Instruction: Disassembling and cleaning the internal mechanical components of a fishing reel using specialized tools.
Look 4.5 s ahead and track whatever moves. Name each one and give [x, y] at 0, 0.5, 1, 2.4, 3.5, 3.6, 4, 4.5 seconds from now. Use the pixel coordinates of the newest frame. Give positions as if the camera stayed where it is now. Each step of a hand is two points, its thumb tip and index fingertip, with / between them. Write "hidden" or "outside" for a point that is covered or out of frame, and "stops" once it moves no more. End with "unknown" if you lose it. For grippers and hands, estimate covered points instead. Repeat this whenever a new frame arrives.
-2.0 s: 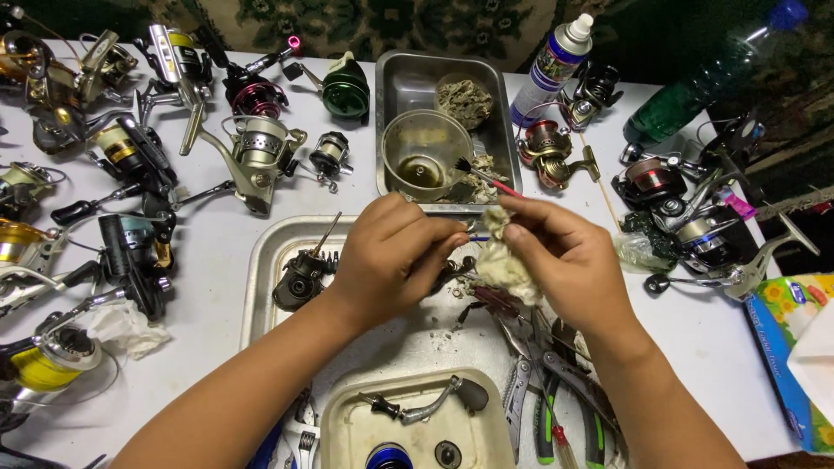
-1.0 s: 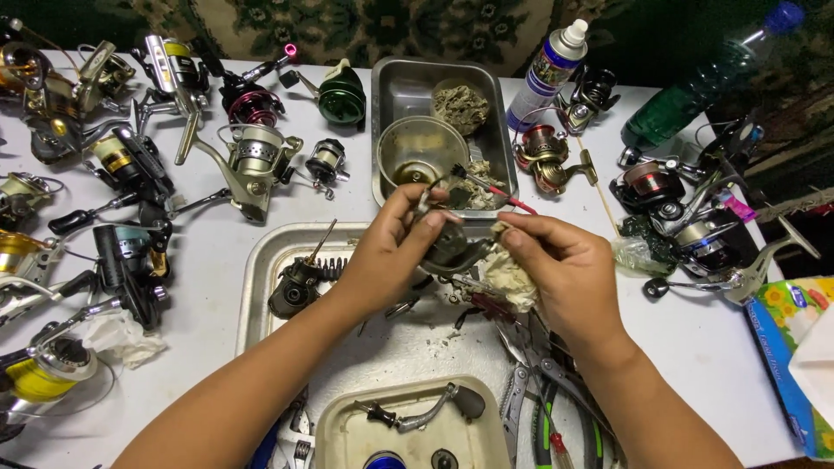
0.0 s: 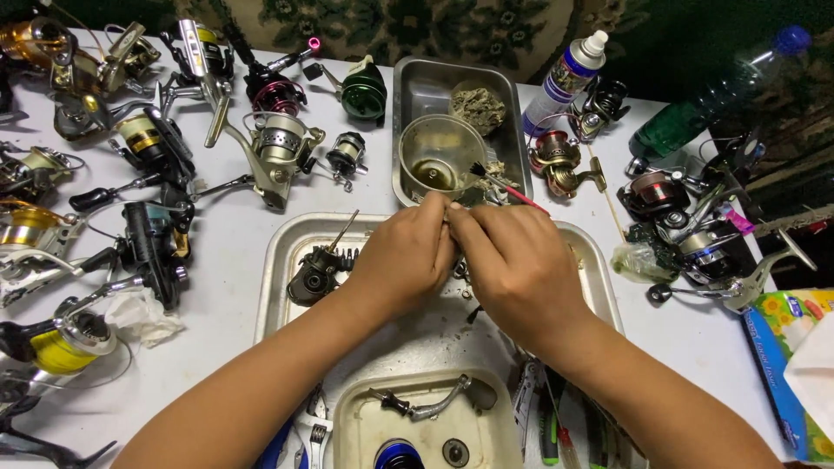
dirty white rag: [538, 238] [527, 237] [515, 236] hidden hidden hidden hidden hidden
dark grey reel rotor: [462, 253] [462, 263] [448, 250] [464, 267] [462, 308] [459, 314] [446, 340] [437, 264]
curved black bail wire with line roller: [469, 217] [473, 213] [469, 206] [486, 246] [493, 251] [494, 253] [505, 278] [528, 232]
left hand: [446, 227]/[449, 218] [450, 222]/[465, 227] [432, 200]/[448, 210] [466, 236]/[480, 233] [477, 243]/[481, 276] [477, 251]/[477, 281] [480, 285]/[469, 310] [440, 208]/[453, 238]
right hand: [455, 217]/[454, 216] [501, 223]/[496, 215] [518, 226]/[511, 211] [509, 268]/[511, 246] [514, 262]/[507, 243] [523, 265]/[511, 246] [528, 278]/[512, 267] [562, 239]/[547, 231]

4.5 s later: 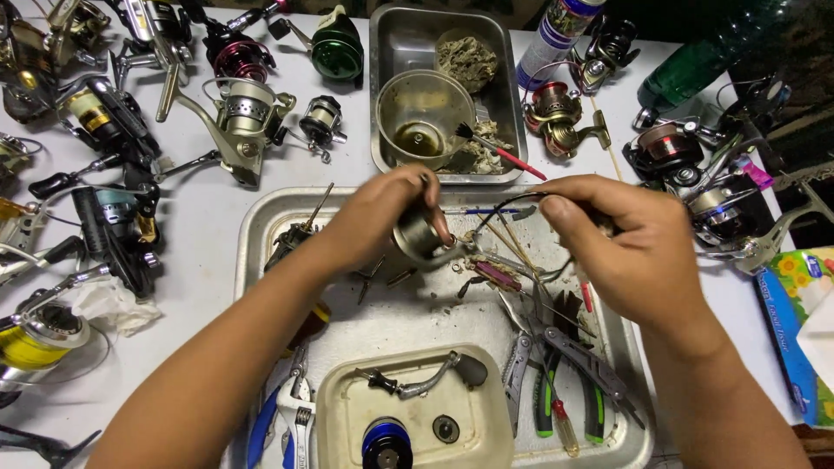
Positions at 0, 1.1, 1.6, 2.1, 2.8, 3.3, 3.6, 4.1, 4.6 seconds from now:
dirty white rag: hidden hidden [532, 274] [557, 237] [481, 276] stops
dark grey reel rotor: [422, 238] hidden [346, 201] stops
curved black bail wire with line roller: [511, 202] [498, 194] [498, 188] [498, 166] [434, 178] [443, 203] [435, 252] [430, 270] [444, 224]
left hand: [415, 178]/[431, 210] [368, 199]/[371, 180] [407, 220]/[419, 183] [462, 179]/[465, 167] [436, 180]/[440, 168] [425, 186]/[456, 181] [447, 212]/[457, 196] [460, 212]/[462, 196] [458, 204]/[465, 189]
right hand: [548, 208]/[532, 199] [516, 216]/[498, 208] [488, 208]/[488, 217] [541, 159]/[512, 175] [457, 218]/[456, 187] [472, 196]/[466, 182] [465, 206]/[460, 199] [473, 215]/[470, 199] [475, 217]/[476, 197]

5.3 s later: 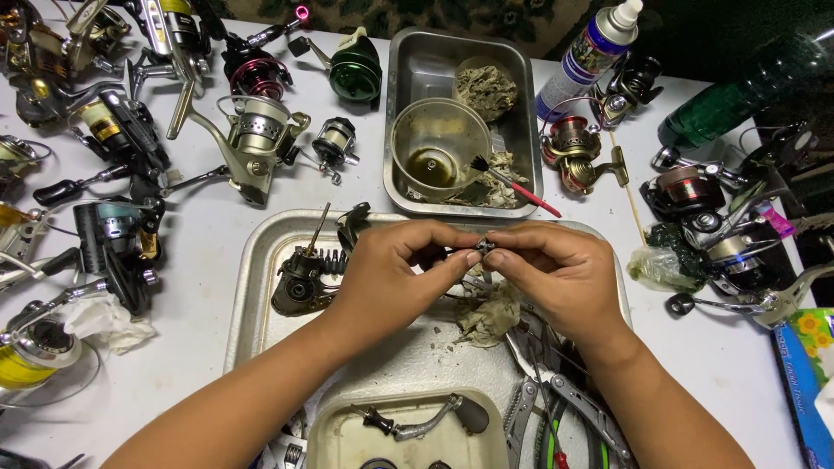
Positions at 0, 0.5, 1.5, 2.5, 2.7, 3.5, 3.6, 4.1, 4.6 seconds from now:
curved black bail wire with line roller: [472, 250] [472, 254] [456, 231] [435, 203] [441, 202] [460, 219] [462, 221] [470, 236] [478, 243]
pink-handled screwdriver: hidden hidden hidden hidden hidden [544, 301] [558, 288] [714, 208] [677, 235]
left hand: [474, 255]/[479, 237] [473, 266]/[474, 250] [455, 244]/[460, 228] [428, 214]/[440, 198] [428, 212]/[445, 197] [449, 231]/[456, 218] [452, 233]/[461, 219] [459, 250]/[470, 237] [464, 254]/[473, 250]
right hand: [493, 258]/[491, 238] [489, 260]/[488, 247] [510, 239]/[507, 234] [575, 357]/[571, 351] [563, 365]/[566, 359] [639, 318]/[613, 287] [645, 293]/[635, 270] [553, 232]/[580, 223] [529, 248]/[561, 241]

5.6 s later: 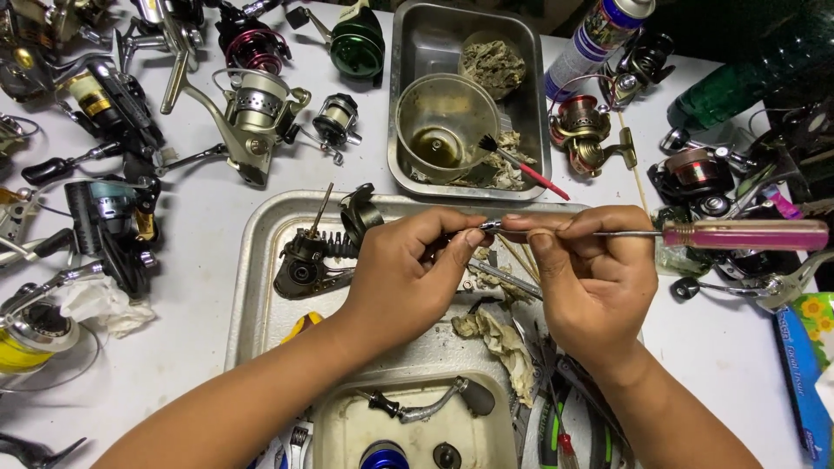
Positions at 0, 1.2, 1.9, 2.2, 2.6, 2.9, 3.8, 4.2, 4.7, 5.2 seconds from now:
curved black bail wire with line roller: [489, 227] [486, 228] [483, 226] [485, 229] [484, 228] [478, 229] [469, 234] [475, 233] [476, 234] [484, 237]
pink-handled screwdriver: [704, 234] [707, 234] [695, 224] [691, 216] [685, 216] [666, 211] [638, 232] [661, 215] [663, 217] [677, 226]
right hand: [536, 236]/[569, 236] [543, 235]/[569, 232] [535, 236]/[561, 232] [536, 233]/[558, 231] [541, 228]/[568, 226] [529, 227]/[555, 222] [509, 251]/[528, 250] [523, 231]/[549, 227] [527, 231]/[552, 228] [536, 235]/[569, 235]

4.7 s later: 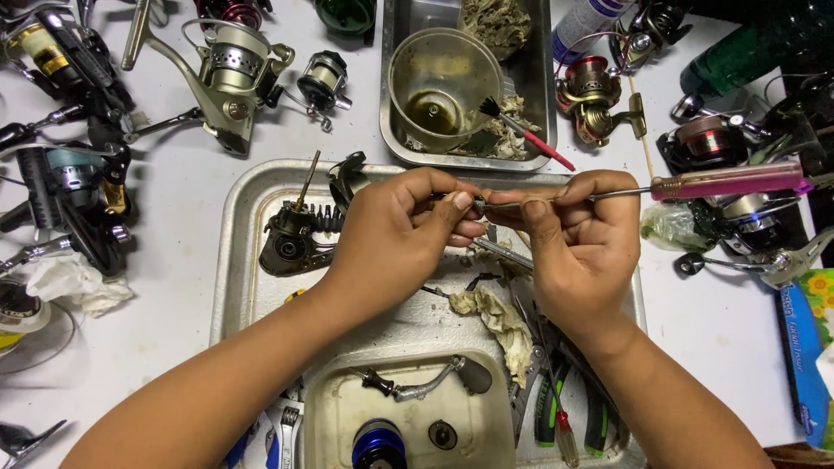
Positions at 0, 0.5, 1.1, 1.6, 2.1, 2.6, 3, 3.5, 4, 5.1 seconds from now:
curved black bail wire with line roller: [477, 206] [485, 209] [492, 211] [489, 214] [485, 210] [489, 210] [486, 216] [485, 215] [487, 217] [497, 224]
pink-handled screwdriver: [688, 186] [703, 196] [715, 240] [715, 242] [693, 261] [709, 245] [674, 288] [704, 273] [710, 249] [739, 215]
left hand: [471, 199]/[480, 197] [476, 205]/[490, 200] [477, 205]/[495, 200] [478, 207]/[493, 204] [478, 211]/[491, 205] [484, 211]/[494, 207] [485, 213]/[493, 207] [478, 210]/[491, 209] [479, 211]/[491, 208] [485, 225]/[499, 216]
right hand: [534, 202]/[561, 199] [542, 207]/[579, 207] [547, 220]/[591, 229] [541, 221]/[581, 227] [520, 229]/[562, 231] [531, 222]/[565, 226] [509, 238]/[543, 238] [525, 234]/[563, 239] [537, 224]/[574, 231] [559, 220]/[594, 219]

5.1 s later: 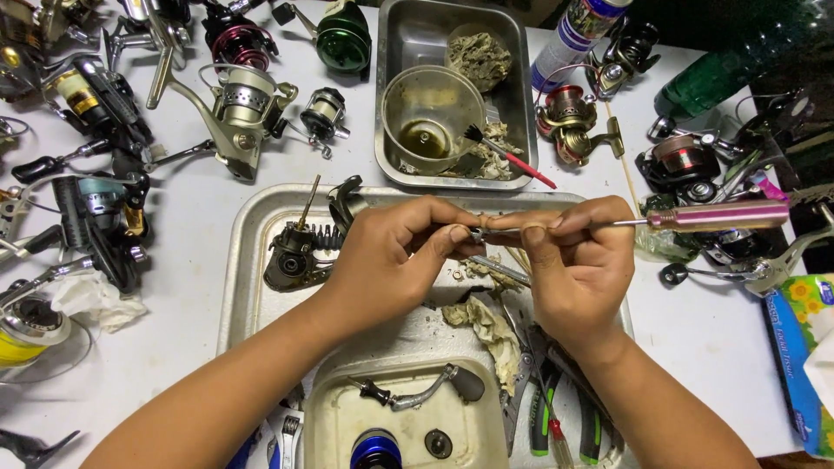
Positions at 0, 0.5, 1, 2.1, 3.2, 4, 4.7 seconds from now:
curved black bail wire with line roller: [476, 234] [475, 229] [474, 227] [511, 294] [496, 299] [500, 300] [506, 306]
pink-handled screwdriver: [680, 219] [673, 211] [672, 210] [661, 209] [676, 228] [671, 242] [674, 228]
left hand: [465, 236]/[477, 228] [458, 219]/[474, 211] [472, 227]/[471, 206] [465, 219]/[487, 199] [470, 223]/[492, 208] [465, 216]/[486, 200] [468, 222]/[492, 201]
right hand: [530, 229]/[561, 228] [552, 218]/[574, 224] [546, 214]/[569, 213] [537, 206]/[559, 206] [528, 217]/[561, 221] stops

